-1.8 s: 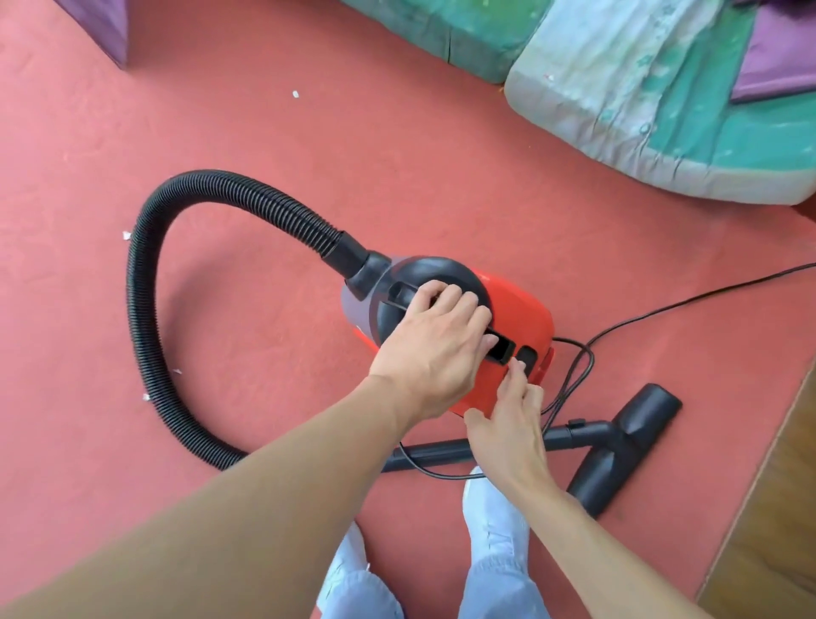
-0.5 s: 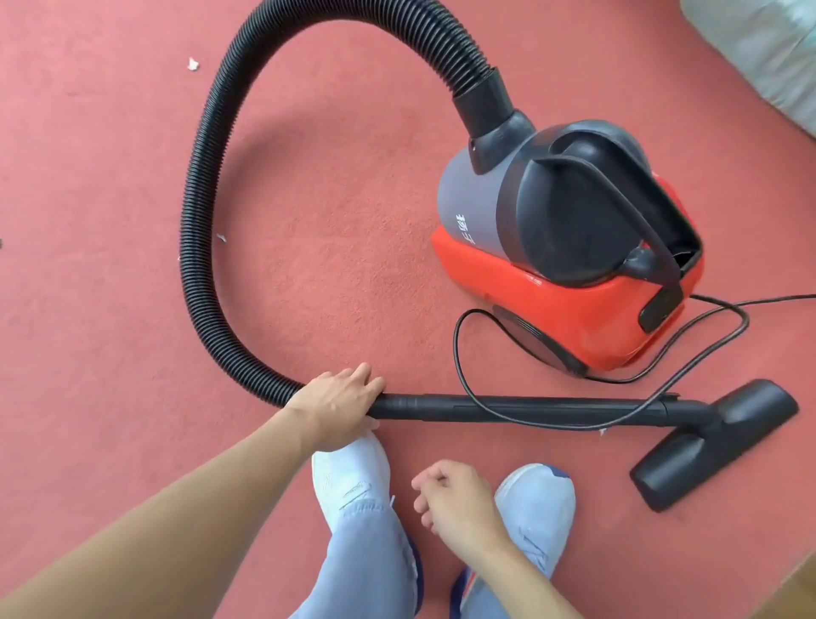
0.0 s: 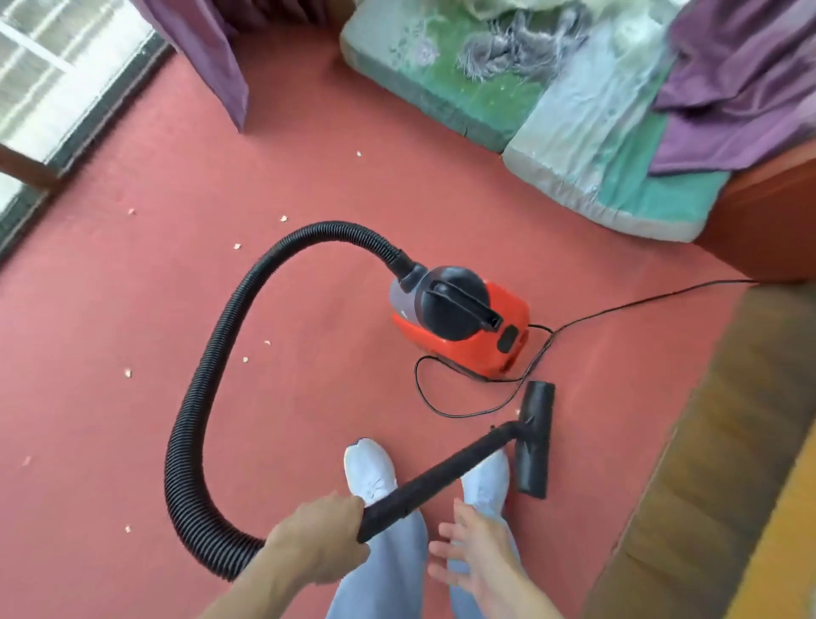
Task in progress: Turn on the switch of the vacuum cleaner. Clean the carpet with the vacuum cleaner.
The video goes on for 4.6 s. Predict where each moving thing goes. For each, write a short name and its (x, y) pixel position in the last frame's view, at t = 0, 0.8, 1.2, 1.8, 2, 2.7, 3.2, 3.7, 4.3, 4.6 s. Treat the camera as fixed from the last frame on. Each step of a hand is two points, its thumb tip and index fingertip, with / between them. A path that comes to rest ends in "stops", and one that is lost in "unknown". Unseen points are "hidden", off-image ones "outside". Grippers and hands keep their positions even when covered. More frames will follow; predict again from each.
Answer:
black vacuum hose with wand and floor nozzle: (376, 517) outside outside outside outside outside outside outside outside outside
left hand: (363, 538)/(356, 536) outside outside outside outside outside outside outside outside outside
right hand: (449, 507)/(446, 520) outside outside outside outside outside outside outside outside outside

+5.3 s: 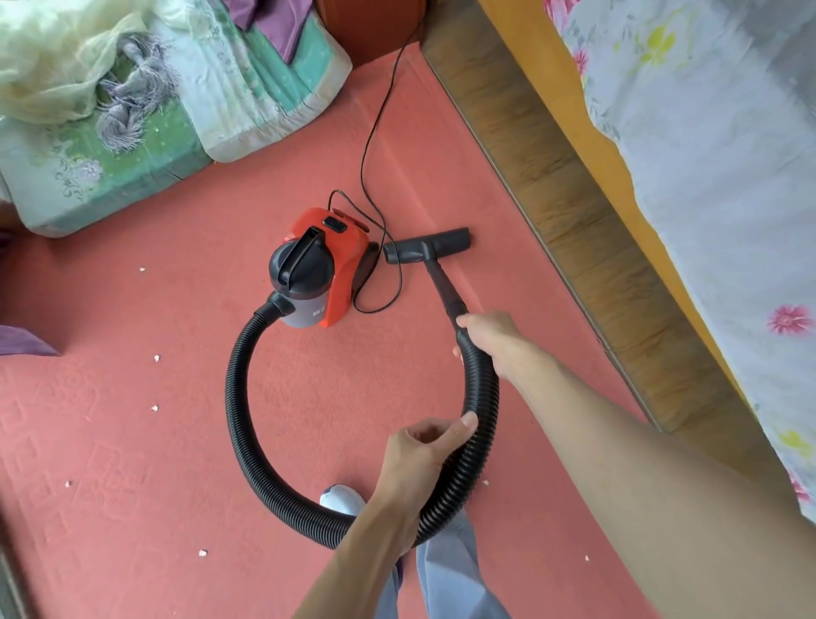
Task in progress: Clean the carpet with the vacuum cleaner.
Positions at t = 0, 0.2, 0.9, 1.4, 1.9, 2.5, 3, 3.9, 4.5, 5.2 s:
black vacuum hose with wand and floor nozzle: (474, 355) (475, 362) (464, 489) (343, 558) (359, 538) outside outside outside outside outside
left hand: (483, 421)/(475, 447) (475, 428)/(466, 453) (411, 603)/(396, 577) (230, 618)/(222, 609) (261, 592)/(265, 585) outside outside outside outside outside
right hand: (459, 325)/(461, 334) (458, 332)/(460, 342) (463, 445)/(448, 459) (375, 521)/(349, 526) (393, 499)/(373, 494) (311, 616)/(300, 601) (327, 618)/(324, 609) outside outside outside

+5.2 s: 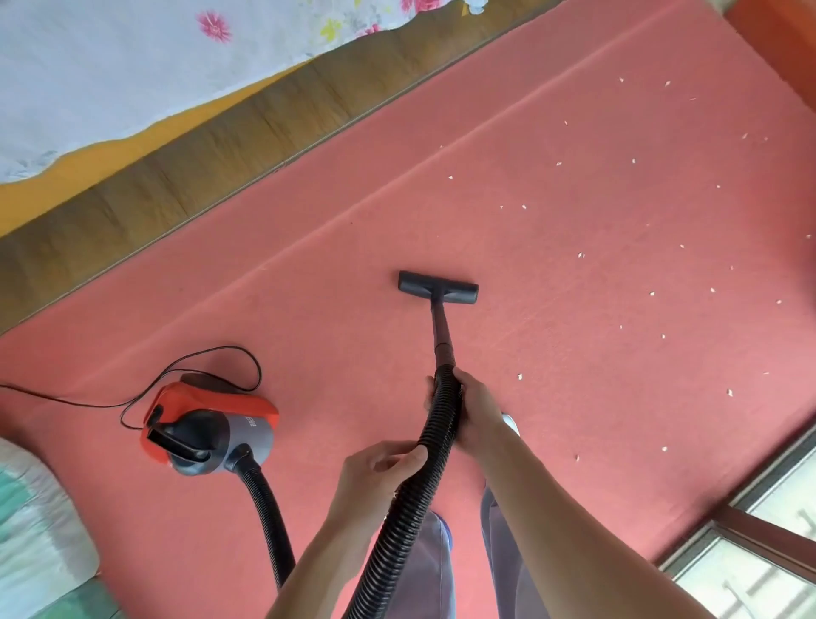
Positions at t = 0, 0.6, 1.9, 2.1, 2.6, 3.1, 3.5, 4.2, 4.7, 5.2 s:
black vacuum hose with wand and floor nozzle: (446, 385) (429, 397) (490, 225) (485, 197) (472, 139) (473, 138) (487, 154) (488, 97) (441, 114) (424, 116)
left hand: (428, 454)/(430, 451) (399, 462)/(403, 461) (480, 268)/(477, 258) (480, 238)/(474, 232) (469, 178)/(459, 178) (471, 175)/(464, 172) (472, 188)/(467, 187) (490, 143)/(481, 146) (439, 139)/(436, 143) (416, 136)/(409, 148)
right hand: (446, 370)/(430, 379) (429, 377)/(419, 387) (485, 222)/(474, 232) (480, 199)/(472, 206) (470, 143)/(461, 151) (473, 140)/(461, 152) (487, 160)/(473, 171) (484, 101)/(473, 113) (442, 120)/(436, 126) (424, 124)/(421, 138)

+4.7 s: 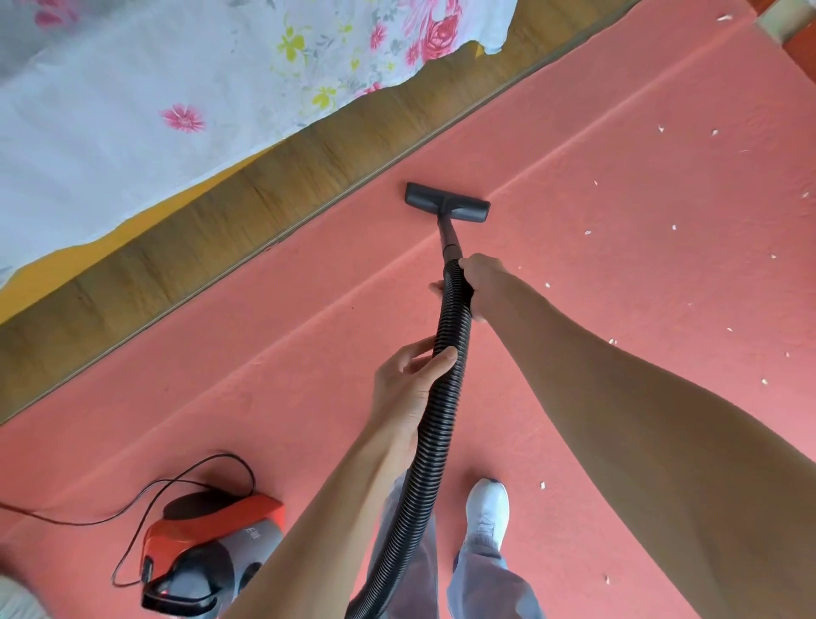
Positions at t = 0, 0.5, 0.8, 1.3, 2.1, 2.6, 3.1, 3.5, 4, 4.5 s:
black vacuum hose with wand and floor nozzle: (456, 283) (435, 289) (431, 257) (470, 307) (515, 369) (521, 369) (546, 415) (555, 368) (529, 475) (567, 558)
left hand: (456, 353)/(450, 343) (425, 363)/(415, 358) (421, 322)/(414, 317) (426, 382)/(421, 365) (490, 438)/(483, 423) (506, 440)/(504, 403) (489, 493)/(504, 452) (536, 448)/(529, 406) (494, 571)/(499, 530) outside
right hand: (456, 271)/(449, 272) (434, 277)/(430, 288) (429, 245)/(426, 256) (468, 286)/(461, 295) (513, 339)/(506, 351) (523, 341)/(522, 350) (541, 390)/(538, 399) (548, 338)/(551, 356) (515, 443)/(513, 458) (549, 494)/(550, 506)

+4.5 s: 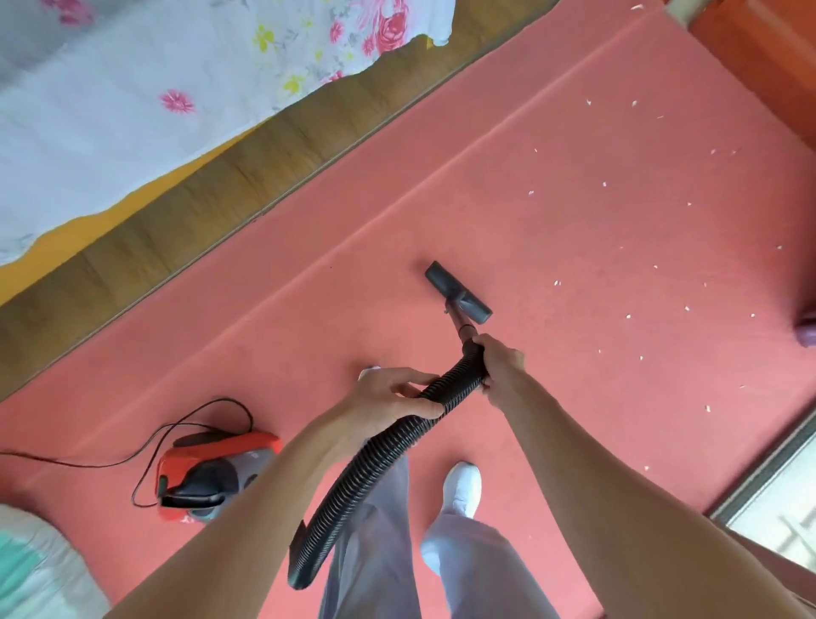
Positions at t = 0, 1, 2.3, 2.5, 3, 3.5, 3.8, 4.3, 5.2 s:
black vacuum hose with wand and floor nozzle: (472, 364) (471, 608) outside outside outside outside outside outside outside
left hand: (441, 414)/(447, 387) outside outside outside outside outside outside outside outside
right hand: (469, 341)/(472, 353) (481, 556)/(482, 566) (493, 595)/(494, 608) (465, 613)/outside (461, 576)/(459, 599) outside outside outside outside

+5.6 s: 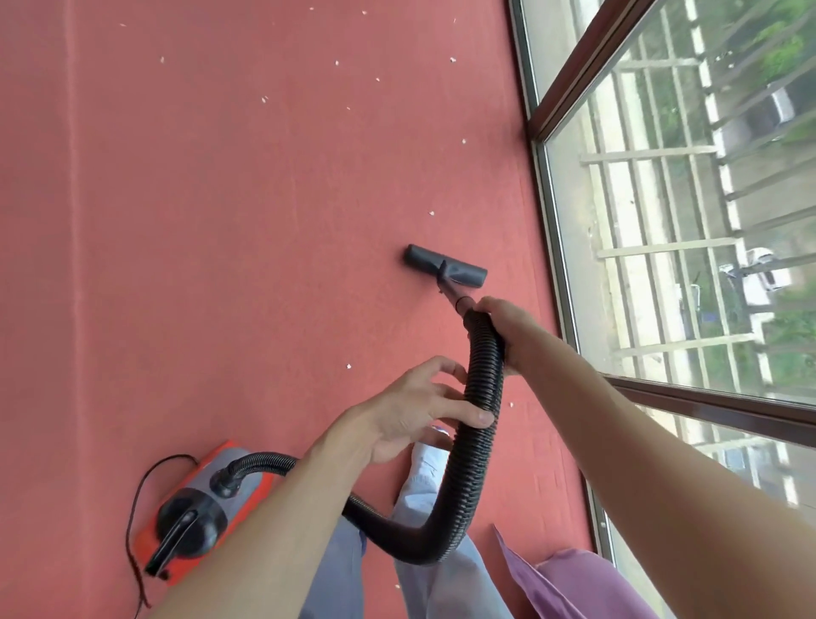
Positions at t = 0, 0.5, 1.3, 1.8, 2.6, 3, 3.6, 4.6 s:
black vacuum hose with wand and floor nozzle: (483, 334) (484, 361) (435, 301) (423, 212) (424, 172) (425, 154) (451, 97) outside
left hand: (487, 423)/(473, 389) (477, 439)/(467, 410) (437, 334)/(427, 347) (424, 231)/(408, 245) (419, 192)/(408, 203) (417, 169)/(412, 193) (445, 107)/(438, 129) outside
right hand: (468, 311)/(466, 325) (474, 331)/(471, 342) (433, 274)/(439, 291) (423, 195)/(432, 213) (421, 172)/(421, 197) (425, 152)/(425, 160) (449, 102)/(450, 104) outside

